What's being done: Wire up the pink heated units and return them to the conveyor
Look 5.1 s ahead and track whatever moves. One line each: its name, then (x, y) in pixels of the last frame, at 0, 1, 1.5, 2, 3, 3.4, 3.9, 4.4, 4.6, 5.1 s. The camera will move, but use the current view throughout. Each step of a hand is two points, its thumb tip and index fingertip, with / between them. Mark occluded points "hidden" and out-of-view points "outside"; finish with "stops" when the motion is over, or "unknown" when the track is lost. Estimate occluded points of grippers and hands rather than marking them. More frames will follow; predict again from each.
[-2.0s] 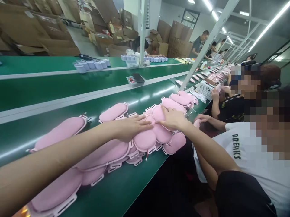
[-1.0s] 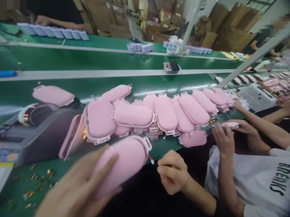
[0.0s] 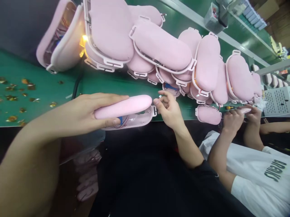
pink oval heating unit: (125, 110) (120, 108) (111, 110) (105, 109) (106, 110) (108, 110) (105, 110) (111, 111) (113, 112) (122, 112)
left hand: (122, 121)/(126, 99) (127, 108)/(130, 98) (124, 93)/(125, 96) (118, 90)/(126, 94) (122, 91)/(126, 94) (120, 91)/(125, 94) (120, 90)/(125, 95) (124, 94)/(130, 93) (124, 97)/(129, 93) (126, 108)/(132, 99)
right hand: (153, 100)/(155, 95) (142, 106)/(133, 102) (129, 101)/(133, 106) (133, 100)/(132, 105) (139, 100)/(135, 104) (142, 98)/(137, 101) (133, 99)/(130, 103) (125, 106)/(130, 106) (130, 104)/(128, 106) (141, 107)/(136, 107)

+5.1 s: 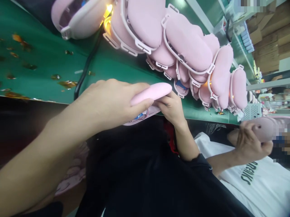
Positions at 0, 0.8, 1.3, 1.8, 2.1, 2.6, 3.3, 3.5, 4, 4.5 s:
pink oval heating unit: (146, 101) (147, 99) (150, 93) (148, 99) (146, 97) (149, 92) (143, 98) (143, 97) (149, 97) (140, 107)
left hand: (150, 98)/(148, 90) (152, 95)/(147, 92) (152, 106)/(150, 87) (128, 92)/(136, 87) (124, 90)/(136, 84) (127, 89)/(135, 85) (124, 88)/(137, 83) (124, 88)/(138, 84) (127, 93)/(142, 91) (129, 107)/(135, 77)
right hand: (153, 100)/(148, 100) (173, 84)/(165, 83) (220, 7)/(177, 43) (210, 68)/(189, 53) (209, 69)/(196, 58) (221, 63)/(219, 55) (155, 102)/(152, 101) (155, 102)/(152, 101) (157, 105)/(155, 103) (144, 111)/(145, 90)

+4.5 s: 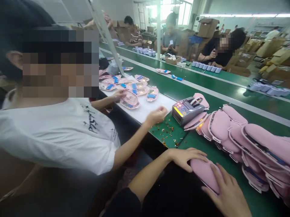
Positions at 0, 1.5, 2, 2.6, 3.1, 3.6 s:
pink oval heating unit: (207, 174) outside (264, 123) stops
pink oval heating unit: (233, 115) (233, 115) (195, 167) (196, 163) stops
left hand: (199, 170)/(206, 152) outside (204, 181)/(215, 171) (216, 169)/(213, 157) stops
right hand: (205, 182)/(209, 163) outside outside (234, 183)/(228, 179) (227, 178)/(224, 177) (219, 167)/(220, 174)

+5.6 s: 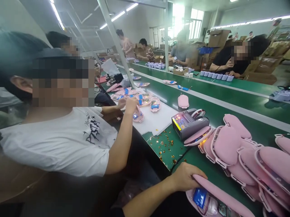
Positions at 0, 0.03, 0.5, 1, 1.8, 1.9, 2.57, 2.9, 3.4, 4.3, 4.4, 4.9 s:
pink oval heating unit: (215, 198) (214, 196) (215, 192) (219, 206) (209, 195) (208, 195) (209, 196) (211, 196) (210, 195) (212, 199) stops
left hand: (205, 185)/(206, 180) (205, 185)/(207, 180) (209, 185)/(207, 179) (210, 184)/(205, 179) (203, 178)/(204, 178) (204, 178)/(204, 178) (202, 178)/(206, 181) (202, 179)/(209, 185) (203, 181)/(209, 186) (202, 184)/(209, 188) (202, 184)/(209, 188) (202, 182)/(209, 187)

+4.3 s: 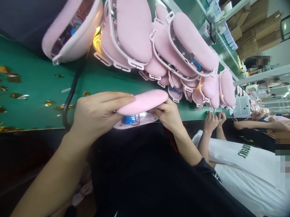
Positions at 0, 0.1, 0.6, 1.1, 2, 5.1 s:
pink oval heating unit: (140, 107) (140, 107) (141, 107) (140, 106) (135, 113) (193, 42)
pink oval heating unit: (162, 13) (162, 13) (162, 13) (162, 13) (162, 13) (136, 104)
left hand: (126, 103)/(135, 101) (126, 103)/(135, 101) (124, 102)/(134, 100) (121, 102)/(133, 99) (133, 126)/(151, 114) (140, 92)/(125, 85)
right hand: (150, 109)/(146, 109) (149, 108)/(146, 108) (151, 108)/(148, 108) (150, 108)/(149, 101) (145, 138)/(152, 112) (165, 112)/(161, 108)

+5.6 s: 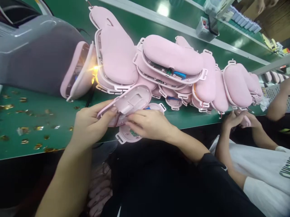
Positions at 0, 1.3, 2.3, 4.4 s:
pink oval heating unit: (129, 112) (144, 113) (147, 114) (138, 117)
left hand: (117, 106)/(119, 102) (122, 115)/(125, 105) (121, 117)/(128, 107) (130, 117)/(132, 108)
right hand: (125, 123)/(129, 122) (135, 128)/(132, 129) (138, 123)/(138, 127) (140, 121)/(134, 122)

